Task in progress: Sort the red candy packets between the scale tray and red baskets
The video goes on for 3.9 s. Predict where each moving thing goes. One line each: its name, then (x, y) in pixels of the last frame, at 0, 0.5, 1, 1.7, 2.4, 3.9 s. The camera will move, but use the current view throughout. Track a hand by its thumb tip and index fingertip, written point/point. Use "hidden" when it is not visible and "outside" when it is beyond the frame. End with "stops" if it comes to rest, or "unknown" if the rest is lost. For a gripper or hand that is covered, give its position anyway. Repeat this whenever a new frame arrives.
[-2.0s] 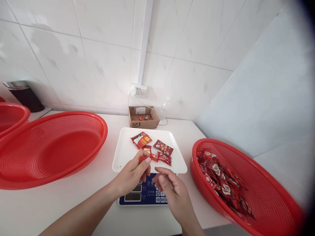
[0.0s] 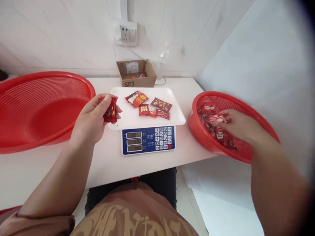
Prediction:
dark red candy packet: (111, 109) (102, 123) (111, 120) (132, 127) (63, 86) hidden
pink-patterned red candy packet: (218, 120) (148, 111) (139, 118) stops
left hand: (110, 97)/(116, 101) (109, 115)/(108, 114) (119, 116)/(117, 114) (139, 130)/(134, 125) (59, 83)/(70, 86) (144, 116)/(147, 114)
right hand: (214, 122)/(215, 115) (156, 116)/(151, 109) (153, 118)/(148, 115) (139, 126)/(135, 129) (155, 116)/(150, 113) (231, 123)/(227, 117)

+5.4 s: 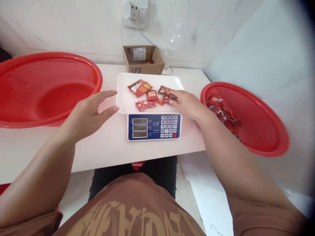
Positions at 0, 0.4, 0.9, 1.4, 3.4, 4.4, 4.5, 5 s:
red candy packet with black-and-white picture: hidden hidden hidden hidden (205, 106) (196, 105) (200, 101) (199, 109)
left hand: (119, 106)/(115, 92) (120, 115)/(121, 102) (129, 103)/(134, 93) (141, 97)/(145, 89) (150, 100)/(153, 86) (149, 86)/(149, 81) (136, 78)/(136, 77) (101, 102)/(103, 98)
right hand: (169, 101)/(166, 93) (168, 103)/(163, 94) (177, 110)/(169, 101) (175, 107)/(168, 100) (207, 107)/(202, 102) (200, 105)/(194, 102) (202, 102)/(200, 95) (201, 104)/(201, 101)

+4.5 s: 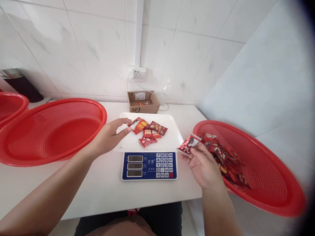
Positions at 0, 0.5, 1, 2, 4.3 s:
bunch of assorted red candy packets: (149, 128) (149, 128) (149, 128) (150, 131) (84, 131)
red candy packet with black-and-white picture: (189, 146) (189, 155) (208, 169) (213, 154) hidden
left hand: (132, 128)/(133, 124) (100, 147)/(103, 142) (105, 150)/(108, 144) (150, 126)/(149, 114) (96, 124)/(95, 115)
right hand: (190, 147)/(188, 140) (188, 151)/(187, 148) (208, 165)/(207, 160) (207, 150)/(206, 147) unknown

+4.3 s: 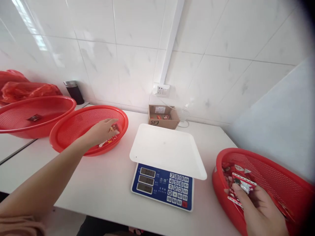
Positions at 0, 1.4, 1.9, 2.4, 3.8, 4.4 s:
red candy packet with yellow logo: hidden hidden hidden (281, 201) (182, 147) (187, 146)
red candy packet with round white label: hidden hidden hidden hidden (151, 126) (144, 131)

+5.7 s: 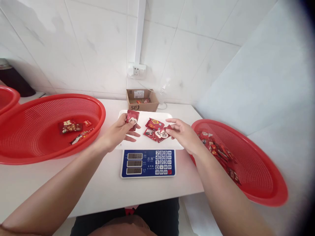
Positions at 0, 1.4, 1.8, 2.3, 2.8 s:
red candy packet with round white label: (132, 120) (141, 127) stops
left hand: (137, 120)/(136, 122) (135, 139)/(139, 133) (137, 141)/(142, 134) (138, 141)/(140, 134) (146, 143)/(149, 135)
right hand: (166, 129)/(164, 122) (167, 142)/(162, 134) (152, 140)/(154, 133) (154, 138)/(154, 137) (158, 136)/(157, 132)

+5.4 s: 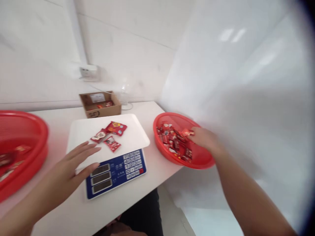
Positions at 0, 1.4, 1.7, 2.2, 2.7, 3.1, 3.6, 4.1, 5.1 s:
small orange-red candy packet: (187, 133) (119, 143) (118, 143) (118, 143) (118, 143) (118, 143) (113, 152) (113, 150) (110, 212)
red candy packet with pale lettering: hidden (122, 133) (123, 132) (121, 133) (119, 138) stops
left hand: (95, 163)/(99, 150) (69, 174)/(75, 160) (71, 173)/(76, 159) (74, 172)/(80, 157) (77, 172)/(82, 158) (77, 173)/(82, 158) (73, 174)/(79, 159) (75, 173)/(81, 158) (106, 213)/(113, 215)
right hand: (187, 135)/(189, 136) (124, 148)/(119, 139) (124, 143)/(123, 133) (125, 139)/(122, 131) (125, 139)/(123, 133) (125, 140)/(124, 140) (119, 150)/(118, 150) (113, 153)/(119, 152) (119, 210)/(115, 212)

